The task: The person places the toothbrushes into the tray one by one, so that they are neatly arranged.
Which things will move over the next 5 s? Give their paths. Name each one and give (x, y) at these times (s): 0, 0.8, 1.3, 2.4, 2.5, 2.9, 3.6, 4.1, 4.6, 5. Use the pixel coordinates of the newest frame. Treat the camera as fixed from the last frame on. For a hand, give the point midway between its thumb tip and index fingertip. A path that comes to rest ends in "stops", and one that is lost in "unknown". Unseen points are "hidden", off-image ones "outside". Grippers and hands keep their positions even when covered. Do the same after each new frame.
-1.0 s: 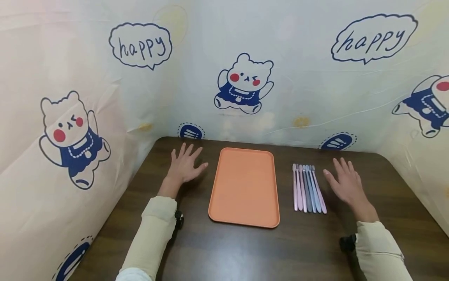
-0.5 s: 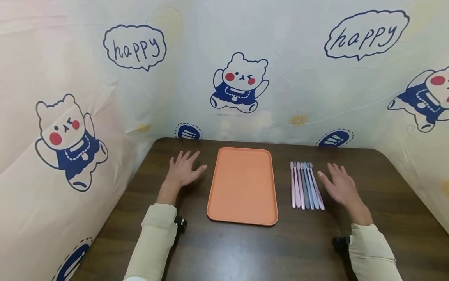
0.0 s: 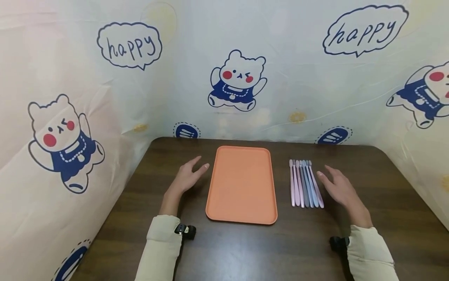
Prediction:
pale pink toothbrush: (316, 184) (316, 184) (316, 184) (317, 184) (317, 184) (319, 183) (320, 183) (317, 181) (310, 176) (301, 173)
left hand: (197, 160) (208, 176) stops
right hand: (317, 169) (315, 179) (314, 186) (314, 191) (314, 191) (315, 190) (316, 189) (312, 188) (303, 183) (295, 180)

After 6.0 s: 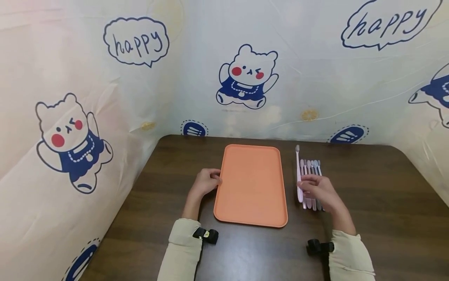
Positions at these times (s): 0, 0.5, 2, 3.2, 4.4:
pale pink toothbrush: (299, 174) (288, 172) (250, 175) (238, 178) (238, 180)
right hand: (292, 181) (282, 179) (244, 182) (231, 184) (232, 187)

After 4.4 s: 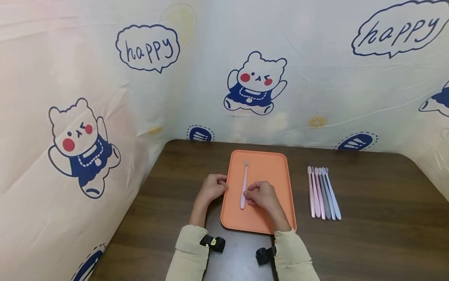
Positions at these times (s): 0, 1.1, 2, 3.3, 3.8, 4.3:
right hand: (239, 193) (259, 191) (268, 190) (297, 188) (308, 188) (322, 191)

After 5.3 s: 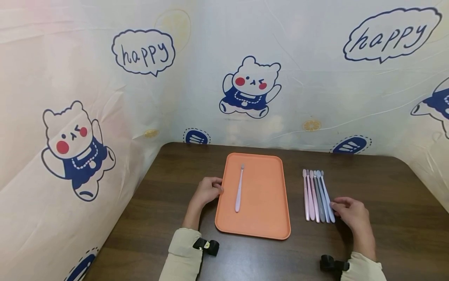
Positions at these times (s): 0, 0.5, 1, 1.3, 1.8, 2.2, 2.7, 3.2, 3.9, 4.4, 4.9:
light blue toothbrush: (328, 197) (328, 197) (328, 197) (328, 197) (329, 198) (330, 197) (330, 196) (331, 193) (327, 190) (323, 189) (307, 189)
right hand: (329, 203) (327, 204) (327, 204) (326, 205) (326, 204) (326, 204) (327, 203) (327, 200) (321, 197) (312, 197) (300, 196)

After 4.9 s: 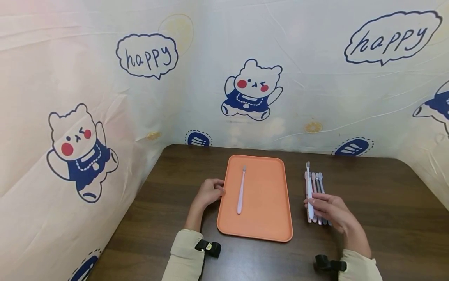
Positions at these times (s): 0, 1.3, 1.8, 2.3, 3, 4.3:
light blue toothbrush: (309, 190) (284, 188) (278, 187) (271, 185) (261, 189) (253, 191)
right hand: (303, 198) (277, 195) (272, 195) (265, 192) (254, 197) (247, 199)

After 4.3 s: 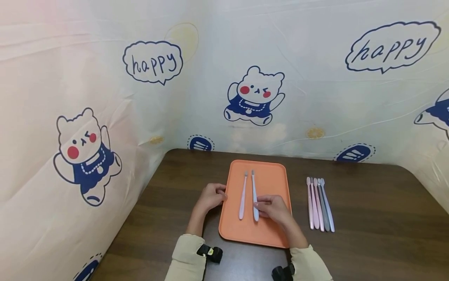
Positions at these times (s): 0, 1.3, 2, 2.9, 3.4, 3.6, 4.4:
right hand: (249, 203) (246, 206) (247, 207) (254, 206) (260, 206) (263, 205) (268, 204)

